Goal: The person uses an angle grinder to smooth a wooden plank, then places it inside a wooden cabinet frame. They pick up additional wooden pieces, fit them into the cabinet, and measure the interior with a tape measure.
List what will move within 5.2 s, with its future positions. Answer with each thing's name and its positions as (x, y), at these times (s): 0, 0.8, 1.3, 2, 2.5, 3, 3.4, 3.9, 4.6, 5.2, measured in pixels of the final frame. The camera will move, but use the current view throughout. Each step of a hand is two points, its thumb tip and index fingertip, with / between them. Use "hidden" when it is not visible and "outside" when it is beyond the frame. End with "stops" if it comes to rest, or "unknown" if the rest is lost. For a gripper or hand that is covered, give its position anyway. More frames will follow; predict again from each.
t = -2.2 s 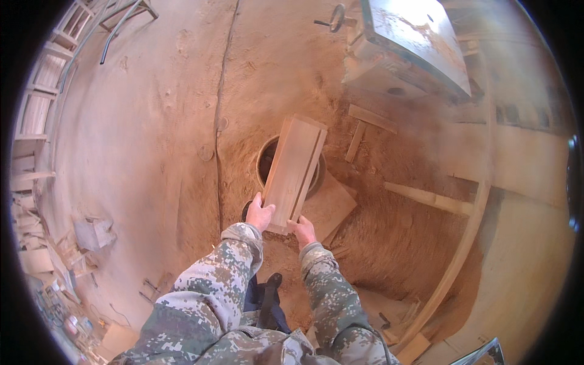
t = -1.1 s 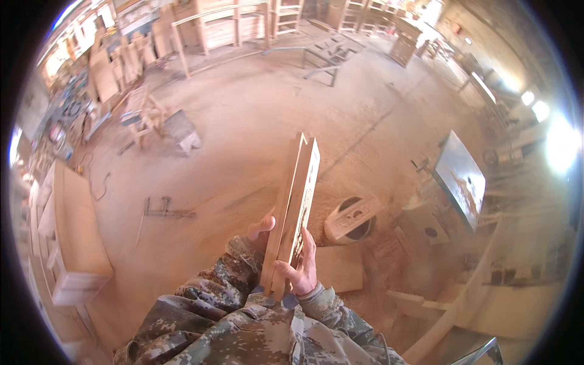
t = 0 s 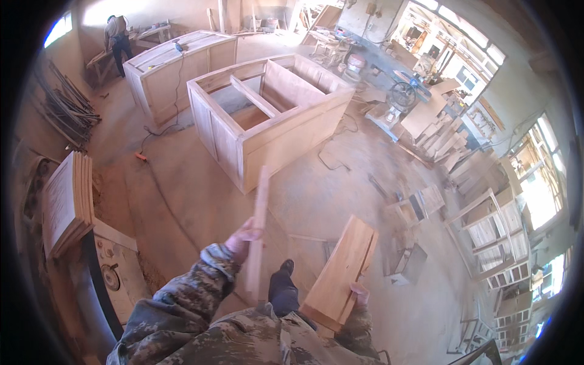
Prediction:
grooved wooden plank: (258, 230) (232, 129) (248, 122) (240, 133) (257, 142) (264, 154) (264, 163) stops
grooved wooden plank: (341, 272) (294, 103) (296, 126) (297, 124) (299, 128) stops
left hand: (257, 234)/(264, 221) (235, 125)/(226, 133) (262, 114)/(242, 133) (239, 139)/(242, 129) (255, 146)/(260, 136) (264, 160)/(261, 149) (273, 154)/(267, 153) (271, 155)/(267, 151) (268, 158)/(260, 157) (270, 160)/(262, 163)
right hand: (353, 286)/(347, 273) (296, 98)/(296, 100) (289, 124)/(288, 131) (298, 120)/(298, 123) (300, 124)/(300, 127) (300, 130)/(299, 133) (302, 129)/(301, 133) (304, 128)/(302, 132) (298, 125)/(296, 130) (316, 117)/(309, 119)

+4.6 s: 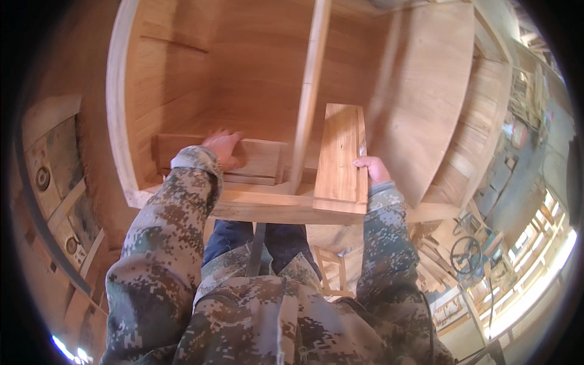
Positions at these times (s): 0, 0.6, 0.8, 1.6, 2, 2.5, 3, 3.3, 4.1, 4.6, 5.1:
grooved wooden plank: (224, 159) (223, 164) (221, 171) (218, 163) (216, 168) (214, 168) (206, 167) (210, 169) (208, 172) stops
grooved wooden plank: (342, 160) (348, 163) (337, 182) (336, 196) (334, 197) (385, 143) (390, 136) (385, 134) (340, 136) (338, 142) (337, 143)
left hand: (238, 163)/(240, 134) (239, 167)/(236, 144) (254, 160)/(244, 144) (294, 152)/(296, 113) (291, 153)/(292, 113) (265, 179)/(284, 141) (253, 181)/(251, 147) (238, 179)/(232, 149) (238, 182)/(232, 153) (229, 165)/(217, 153) (221, 164)/(206, 150)
right hand: (356, 162)/(346, 155) (389, 187)/(383, 170) (381, 199)/(370, 184) (383, 206)/(372, 191) (384, 207)/(371, 194) (393, 186)/(392, 174) (386, 180)/(390, 175) (384, 178)/(388, 172) (324, 159)/(328, 151) (330, 158)/(333, 153) (330, 158)/(332, 152)

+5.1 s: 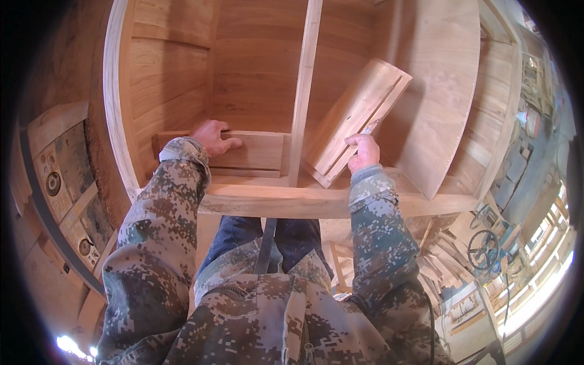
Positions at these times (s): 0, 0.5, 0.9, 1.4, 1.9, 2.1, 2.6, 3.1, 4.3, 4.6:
grooved wooden plank: (224, 152) (225, 117) (251, 33) (191, 91) (234, 49) (204, 69) (144, 123) (161, 176) (108, 251) (105, 255)
grooved wooden plank: (358, 122) (390, 122) (444, 143) outside (203, 296) (165, 353) (140, 354) outside (123, 350) (118, 341)
left hand: (240, 143)/(225, 130) (220, 117)/(207, 97) (185, 34)/(188, 20) (148, 90)/(178, 86) (186, 144)/(208, 140) (167, 157)/(197, 147) (175, 172)/(184, 161) (127, 196)/(144, 173) (124, 256)/(121, 240) (119, 257)/(123, 246)
right hand: (350, 137)/(353, 132) (383, 141)/(388, 132) (411, 196)/(429, 165) (285, 242)/(286, 220) (251, 227)/(249, 190) (224, 223)/(226, 193) (209, 219)/(222, 171) (194, 253)/(187, 207) (158, 286)/(144, 266) (148, 281)/(131, 263)

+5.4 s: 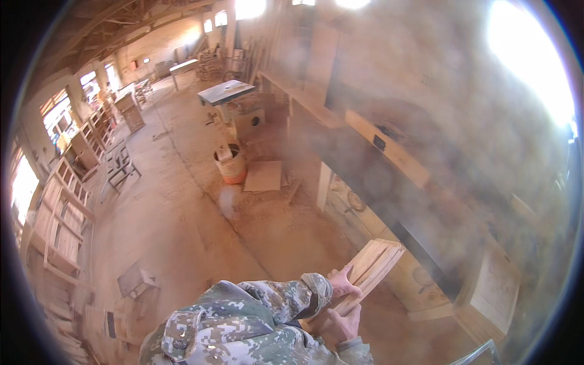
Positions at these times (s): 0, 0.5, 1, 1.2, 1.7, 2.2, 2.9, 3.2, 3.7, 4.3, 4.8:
grooved wooden plank: (355, 278) outside hidden hidden hidden hidden hidden hidden hidden hidden hidden
left hand: (359, 296)/(348, 265) (325, 324)/(350, 303) outside outside unknown
right hand: (328, 308)/(346, 299) (302, 326)/(315, 323) outside outside unknown

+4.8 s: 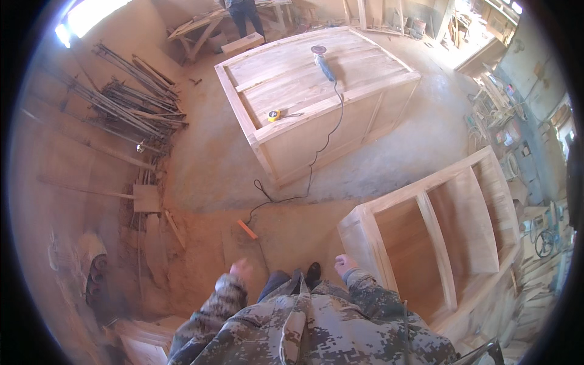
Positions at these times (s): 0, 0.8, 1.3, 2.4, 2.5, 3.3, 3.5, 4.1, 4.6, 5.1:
yellow tape measure: (274, 115) (312, 151) (340, 179) outside outside outside outside (503, 315) (494, 288) (490, 274)
left hand: (251, 266)/(249, 267) (280, 122)/(281, 116) (345, 171)/(348, 168) outside outside (439, 353)/(439, 345) (433, 341)/(431, 333) (411, 334)/(408, 330) (395, 347)/(395, 344) (406, 349)/(407, 346)
right hand: (336, 263)/(336, 259) (321, 259)/(325, 257) (339, 242)/(351, 239) outside outside outside outside (493, 311)/(493, 309) (482, 277)/(483, 276) (485, 272)/(485, 272)

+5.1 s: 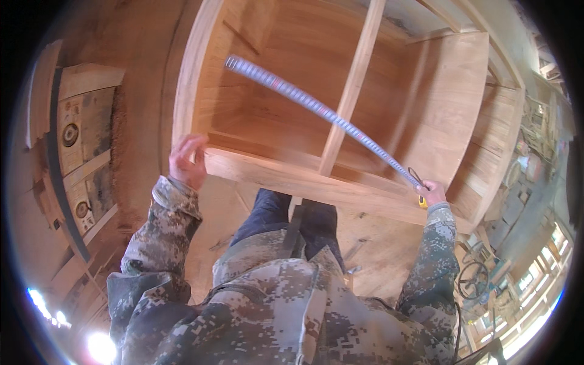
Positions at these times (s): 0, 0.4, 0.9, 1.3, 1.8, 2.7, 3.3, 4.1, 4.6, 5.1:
yellow tape measure: (422, 198) (446, 205) (415, 191) (372, 173) (365, 171) (368, 175) (357, 168) (357, 158) (373, 173) (363, 171)
left hand: (202, 146)/(205, 139) (228, 148)/(232, 141) (241, 137)/(242, 125) (240, 128)/(240, 120) (236, 146)/(236, 146) (168, 141)/(165, 130) (204, 145)/(209, 136) (196, 143)/(196, 137) (211, 152)/(207, 145) (276, 150)/(282, 146)
right hand: (417, 189)/(417, 189) (445, 188)/(442, 189) (407, 178)/(408, 181) (362, 167)/(364, 170) (353, 168)/(355, 170) (360, 169)/(361, 171) (355, 168)/(353, 167) (359, 158)/(356, 158) (365, 166)/(366, 167) (353, 169)/(354, 172)

